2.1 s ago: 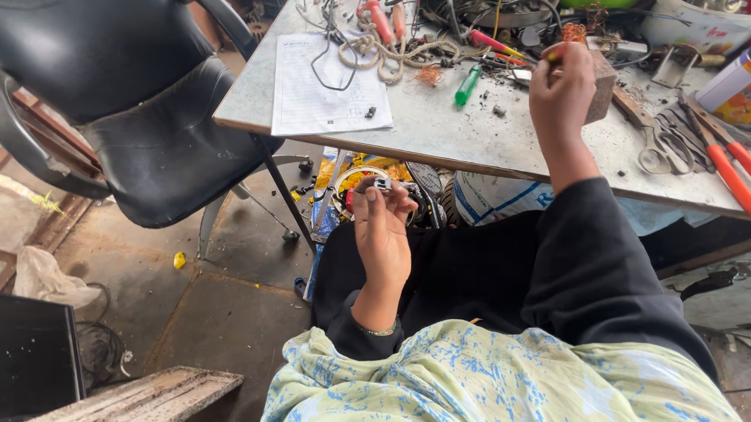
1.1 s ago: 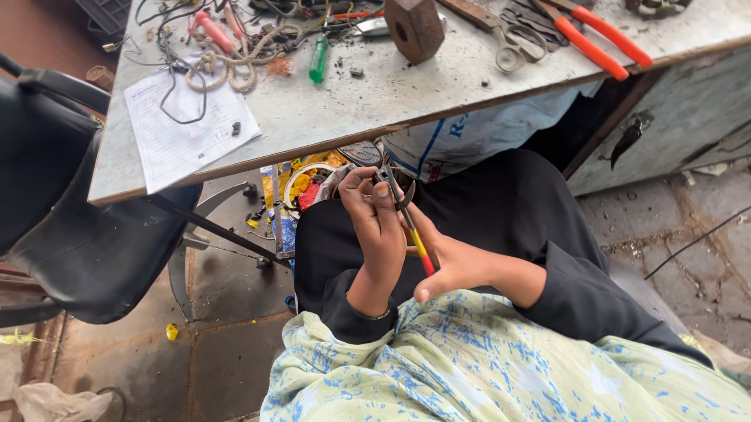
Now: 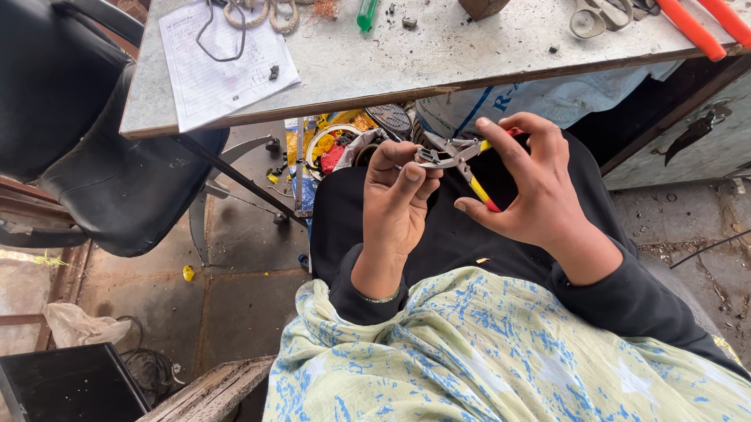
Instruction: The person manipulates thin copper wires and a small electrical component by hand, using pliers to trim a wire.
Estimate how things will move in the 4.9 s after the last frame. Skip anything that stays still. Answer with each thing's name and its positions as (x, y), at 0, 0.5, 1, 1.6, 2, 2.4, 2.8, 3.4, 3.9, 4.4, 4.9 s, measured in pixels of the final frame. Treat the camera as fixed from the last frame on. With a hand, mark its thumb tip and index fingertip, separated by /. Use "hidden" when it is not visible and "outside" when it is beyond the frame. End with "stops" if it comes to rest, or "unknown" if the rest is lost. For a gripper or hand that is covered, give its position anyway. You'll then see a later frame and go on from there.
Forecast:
red and yellow handled pliers: (465, 164) (461, 176) (479, 171) (464, 170) (465, 162) (465, 158) (464, 161) (463, 161) (463, 159) (460, 161) (469, 154)
left hand: (414, 168)/(412, 152) (426, 174)/(414, 163) (426, 171)/(419, 151) (410, 163)/(422, 153) (409, 154)/(421, 153) (412, 149)/(424, 148) (421, 154)/(431, 152) (421, 152)/(430, 152) (419, 149)/(430, 151) (422, 150)/(430, 150) (421, 148)/(432, 142)
right hand: (463, 205)/(483, 124) (467, 200)/(472, 154) (476, 197)/(491, 146) (474, 197)/(481, 132) (484, 186)/(484, 143) (482, 185)/(484, 140) (474, 187)/(481, 137) (467, 197)/(476, 135) (473, 186)/(481, 141) (462, 195)/(473, 144) (472, 188)/(486, 137)

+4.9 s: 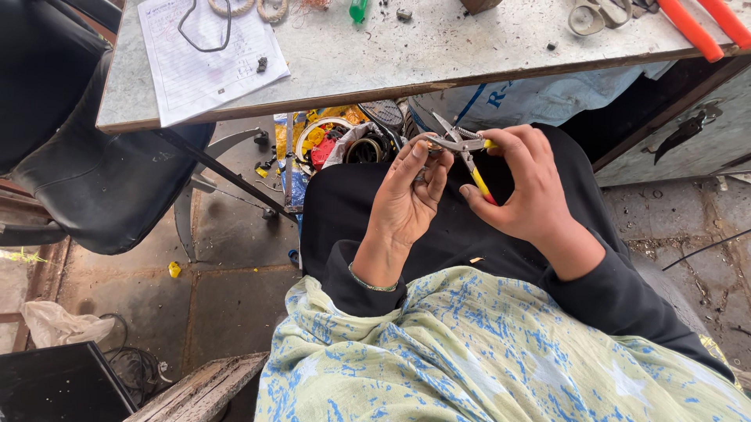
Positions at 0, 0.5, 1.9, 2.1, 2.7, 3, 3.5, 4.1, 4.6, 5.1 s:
left hand: (418, 146)/(428, 140) (416, 154)/(423, 142) (431, 157)/(424, 134) (429, 156)/(419, 135) (425, 162)/(415, 145) (422, 159)/(415, 142) (434, 166)/(421, 153) (418, 156)/(417, 135) (419, 160)/(416, 143) (401, 144)/(421, 132)
right hand: (469, 188)/(485, 136) (472, 190)/(483, 132) (464, 193)/(479, 133) (461, 194)/(476, 134) (467, 196)/(476, 146) (465, 193)/(475, 150) (468, 197)/(480, 142) (470, 197)/(488, 141) (469, 192)/(482, 147) (473, 194)/(487, 137)

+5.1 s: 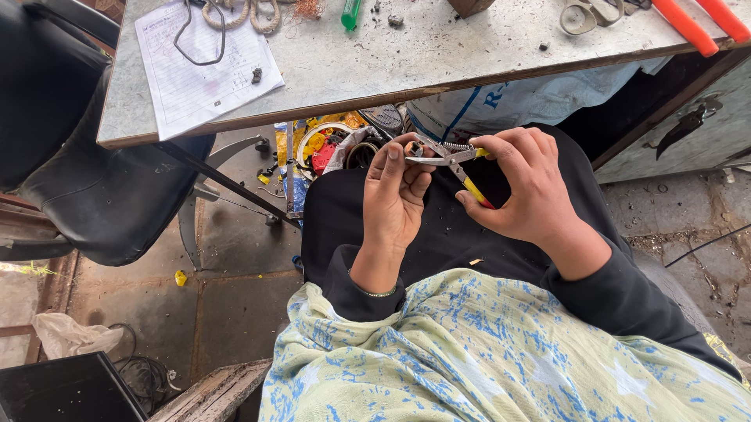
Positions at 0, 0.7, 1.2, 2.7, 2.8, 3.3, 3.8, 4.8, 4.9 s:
red and yellow handled pliers: (456, 164) (449, 185) (445, 179) (410, 41) (412, 52) stops
small electrical component with copper winding: (414, 149) (417, 147) (406, 150) (398, 133) (397, 140) (479, 168) (589, 206) (581, 135) (575, 149)
thin copper wire strand: hidden hidden hidden hidden hidden hidden (584, 226) (599, 176) (601, 171)
left hand: (391, 149)/(411, 136) (394, 149)/(412, 136) (386, 152)/(407, 143) (400, 147)/(391, 129) (397, 148)/(393, 126) (463, 173)/(474, 151) (571, 216)/(587, 195) (572, 146)/(576, 120) (568, 158)/(571, 128)
right hand: (465, 195)/(476, 139) (462, 209)/(461, 156) (460, 206)/(458, 153) (413, 71)/(413, 44) (427, 105)/(419, 82) (497, 178)/(506, 152) (600, 211)/(611, 199) (551, 298)/(545, 274) (570, 295)/(560, 276)

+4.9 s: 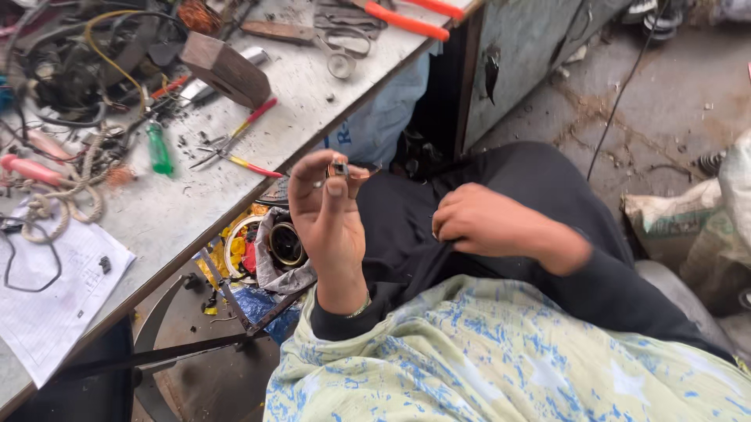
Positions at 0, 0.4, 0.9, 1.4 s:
small electrical component with copper winding: (338, 169) (389, 177) (461, 195) (418, 184)
thin copper wire strand: (367, 171) (423, 179) (481, 201) (485, 186)
left hand: (335, 180)/(327, 156) (396, 195)/(381, 175) (454, 209)/(455, 189) (413, 195)/(404, 172)
right hand: (459, 252)/(443, 243) (447, 220)/(435, 196) (484, 215)/(478, 189) (493, 174)/(498, 168)

